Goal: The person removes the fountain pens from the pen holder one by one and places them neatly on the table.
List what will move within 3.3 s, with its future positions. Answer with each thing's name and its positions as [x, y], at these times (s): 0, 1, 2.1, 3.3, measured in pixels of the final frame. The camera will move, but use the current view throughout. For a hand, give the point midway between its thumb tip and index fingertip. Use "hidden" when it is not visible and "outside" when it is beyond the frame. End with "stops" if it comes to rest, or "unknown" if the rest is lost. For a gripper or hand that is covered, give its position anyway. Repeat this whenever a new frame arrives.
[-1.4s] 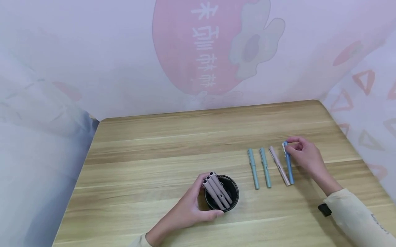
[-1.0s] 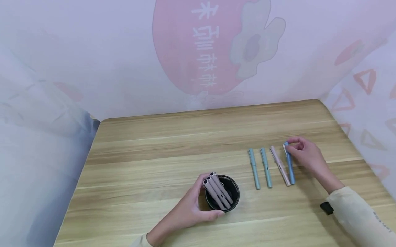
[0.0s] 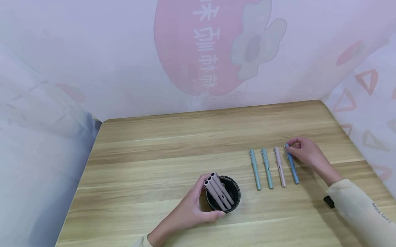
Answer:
right hand: [279, 146] [274, 147] [236, 169] [209, 187]

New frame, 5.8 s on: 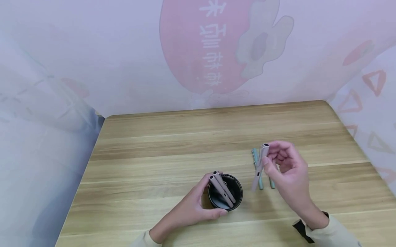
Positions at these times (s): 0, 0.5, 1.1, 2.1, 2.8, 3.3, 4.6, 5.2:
pale pink fountain pen: [260, 167] [272, 163] [282, 162] [299, 160] [305, 157] [307, 158] [307, 163] [308, 161]
right hand: [258, 153] [270, 145] [279, 141] [290, 139] [295, 138] [297, 139] [294, 145] [296, 145]

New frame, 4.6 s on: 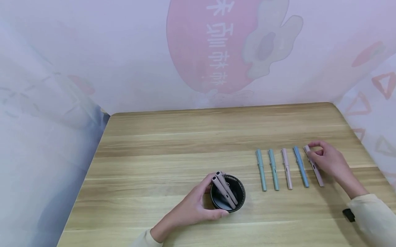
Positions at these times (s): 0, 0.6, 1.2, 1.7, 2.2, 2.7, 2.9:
right hand: [299, 147] [301, 147] [308, 145] [309, 146] [299, 146] [288, 151] [285, 154]

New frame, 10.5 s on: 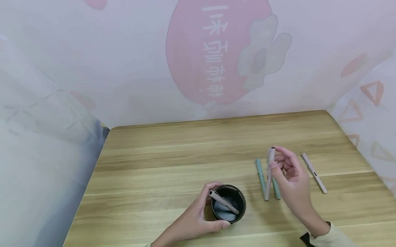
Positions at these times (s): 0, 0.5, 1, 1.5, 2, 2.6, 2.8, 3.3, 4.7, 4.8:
pale pink fountain pen: [270, 174] [279, 171] [291, 169] [303, 164] [313, 163] [322, 165] [323, 165] [327, 166] [327, 171] [327, 171]
right hand: [265, 156] [273, 151] [285, 148] [296, 147] [304, 146] [311, 147] [311, 146] [314, 149] [314, 156] [314, 156]

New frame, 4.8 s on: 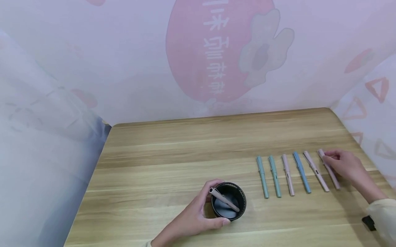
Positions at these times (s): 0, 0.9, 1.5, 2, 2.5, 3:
right hand: [316, 154] [316, 154] [325, 152] [313, 148] [303, 148] [291, 153]

